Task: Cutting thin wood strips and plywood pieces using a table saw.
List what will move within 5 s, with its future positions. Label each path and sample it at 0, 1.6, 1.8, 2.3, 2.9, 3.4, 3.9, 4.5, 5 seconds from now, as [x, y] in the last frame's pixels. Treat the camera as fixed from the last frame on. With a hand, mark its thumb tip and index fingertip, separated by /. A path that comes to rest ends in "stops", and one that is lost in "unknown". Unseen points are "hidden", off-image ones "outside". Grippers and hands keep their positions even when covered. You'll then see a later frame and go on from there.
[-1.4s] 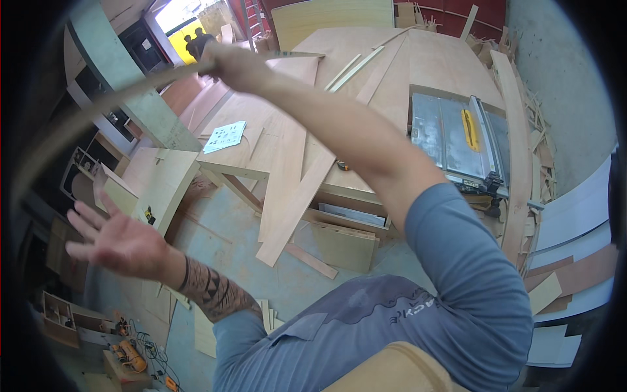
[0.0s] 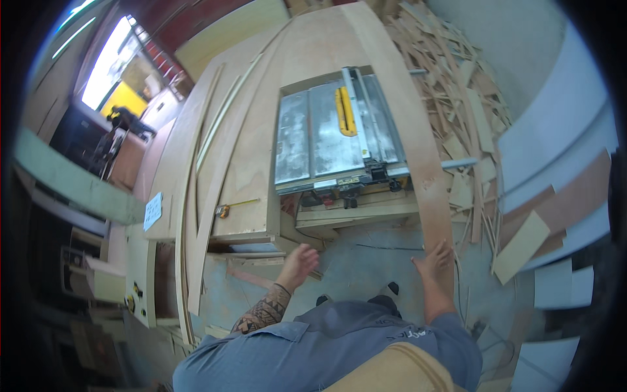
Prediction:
long plywood plank: [415, 122] [320, 305] [315, 381] outside [350, 383] outside [343, 387] stops
left hand: [303, 246]/[310, 246] [353, 375]/[366, 372] [348, 390]/[358, 387] outside [344, 366]/[340, 353] [357, 329]/[347, 305] [361, 327]/[351, 302] [359, 319]/[349, 293] [359, 312]/[348, 285]
right hand: [416, 260]/[447, 240] [391, 371]/[395, 366] outside outside outside outside outside stops

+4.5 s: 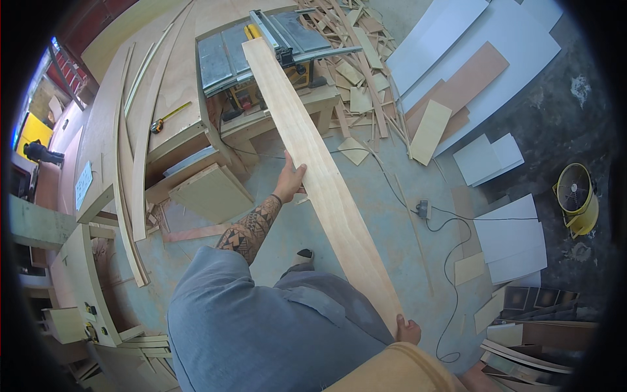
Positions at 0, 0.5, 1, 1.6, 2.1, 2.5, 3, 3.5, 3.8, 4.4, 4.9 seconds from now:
long plywood plank: [323, 181] [321, 180] [317, 172] [312, 160] [308, 152] [299, 135] [291, 121] [290, 114] [284, 107] [286, 108] [289, 115]
left hand: [304, 167]/[285, 153] [301, 160]/[282, 147] [296, 150]/[277, 138] [289, 132]/[271, 122] [282, 121]/[266, 111] [277, 110]/[261, 102] [272, 98]/[257, 92] [268, 84]/[256, 79] [263, 83]/[250, 75] [302, 159]/[286, 153] [302, 156]/[291, 152]
right hand: [398, 317]/[407, 332] [396, 313]/[404, 329] [394, 305]/[401, 320] [386, 285]/[392, 300] [377, 270]/[384, 286] [371, 257]/[378, 275] [364, 238]/[371, 258] [354, 214]/[364, 234] [349, 204]/[360, 225] [347, 201]/[359, 220] [383, 279]/[383, 291]

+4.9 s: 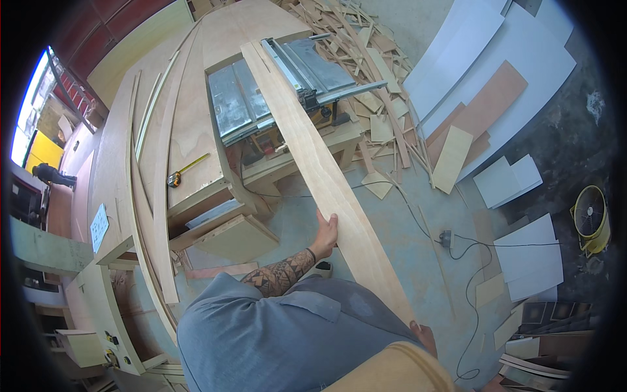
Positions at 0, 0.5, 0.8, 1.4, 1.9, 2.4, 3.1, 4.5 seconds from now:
left hand: [336, 215]/[323, 208] [320, 185]/[309, 179] [310, 166]/[302, 163] [296, 133]/[290, 133] [335, 217]/[321, 207] [335, 216]/[314, 206] [313, 176]/[298, 166] [334, 218]/[314, 206]
right hand: [413, 324]/[412, 332] [401, 298]/[404, 309] [392, 277]/[397, 291] [372, 238]/[378, 255] [374, 236]/[376, 251] [406, 326]/[411, 333] [392, 290]/[397, 301] [398, 296]/[394, 305]

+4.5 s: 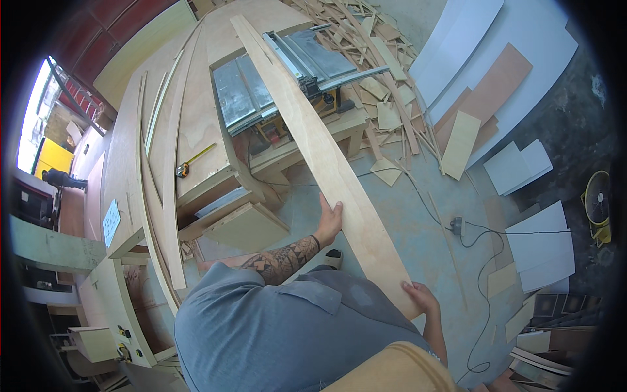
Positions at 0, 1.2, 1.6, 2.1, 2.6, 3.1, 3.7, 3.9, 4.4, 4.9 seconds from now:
long plywood plank: [315, 147] [301, 112] [295, 110] [305, 121] [294, 106] [285, 88] [277, 74] [273, 66] [270, 57] [266, 51]
left hand: [340, 202]/[321, 190] [306, 134]/[290, 131] [299, 123]/[282, 122] [327, 185]/[308, 183] [324, 177]/[308, 168] [312, 150]/[298, 143] [298, 124]/[286, 120] [291, 118]/[279, 115] [297, 136]/[289, 121] [290, 117]/[284, 106]
right hand: [405, 281]/[401, 291] [367, 209]/[375, 223] [357, 193]/[366, 204] [390, 241]/[389, 249] [355, 213]/[346, 225] [342, 184]/[337, 194] [324, 152]/[319, 163] [316, 145]/[311, 155] [303, 131]/[300, 144] [289, 119]/[294, 132]

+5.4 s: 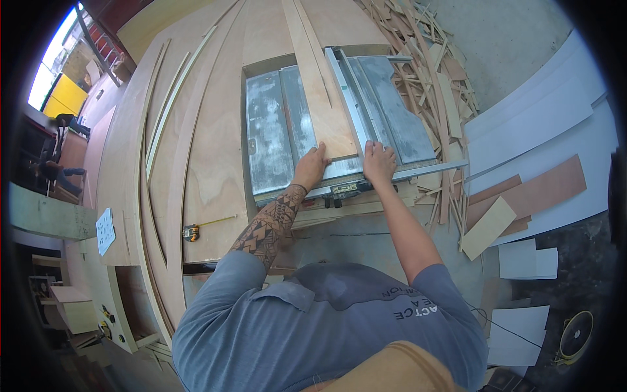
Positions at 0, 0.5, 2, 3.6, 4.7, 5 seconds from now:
long plywood plank: [313, 64] [311, 51] [299, 41] [282, 26] [276, 95] [315, 152]
narrow plywood strip: hidden hidden [327, 68] [218, 125] [155, 178] [155, 178]
left hand: [330, 159]/[322, 144] [325, 133]/[318, 119] [303, 102]/[297, 91] [237, 250]/[233, 252] [263, 175]/[253, 162] [320, 205]/[295, 191]
right hand: [367, 143]/[376, 143] [374, 147]/[379, 148] [315, 55]/[324, 54] [270, 102]/[283, 88] [292, 237]/[318, 205] [348, 305]/[372, 274]

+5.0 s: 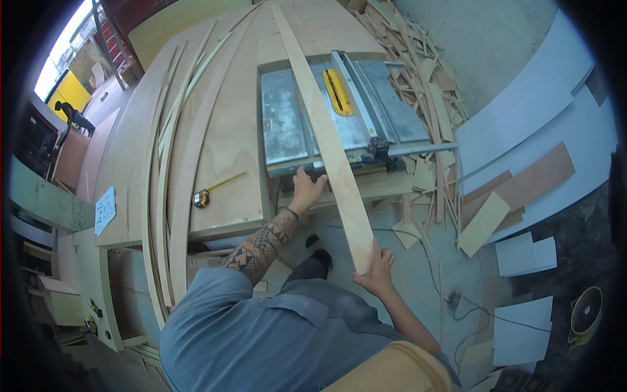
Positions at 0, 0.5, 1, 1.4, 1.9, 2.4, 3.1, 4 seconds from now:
long plywood plank: [321, 127] [340, 192] [343, 184] [360, 232] [381, 276] [386, 277] [383, 276] [381, 272]
left hand: [325, 177]/[301, 168] [357, 234]/[357, 233] [369, 333]/[369, 328] [334, 194]/[314, 179] [372, 252]/[354, 234] [376, 255]/[360, 234] [374, 249]/[357, 230] [368, 230]/[351, 213]
right hand: [355, 277]/[378, 242] [409, 359]/[431, 343] [379, 262]/[385, 271] [419, 365]/[422, 374] outside outside outside outside

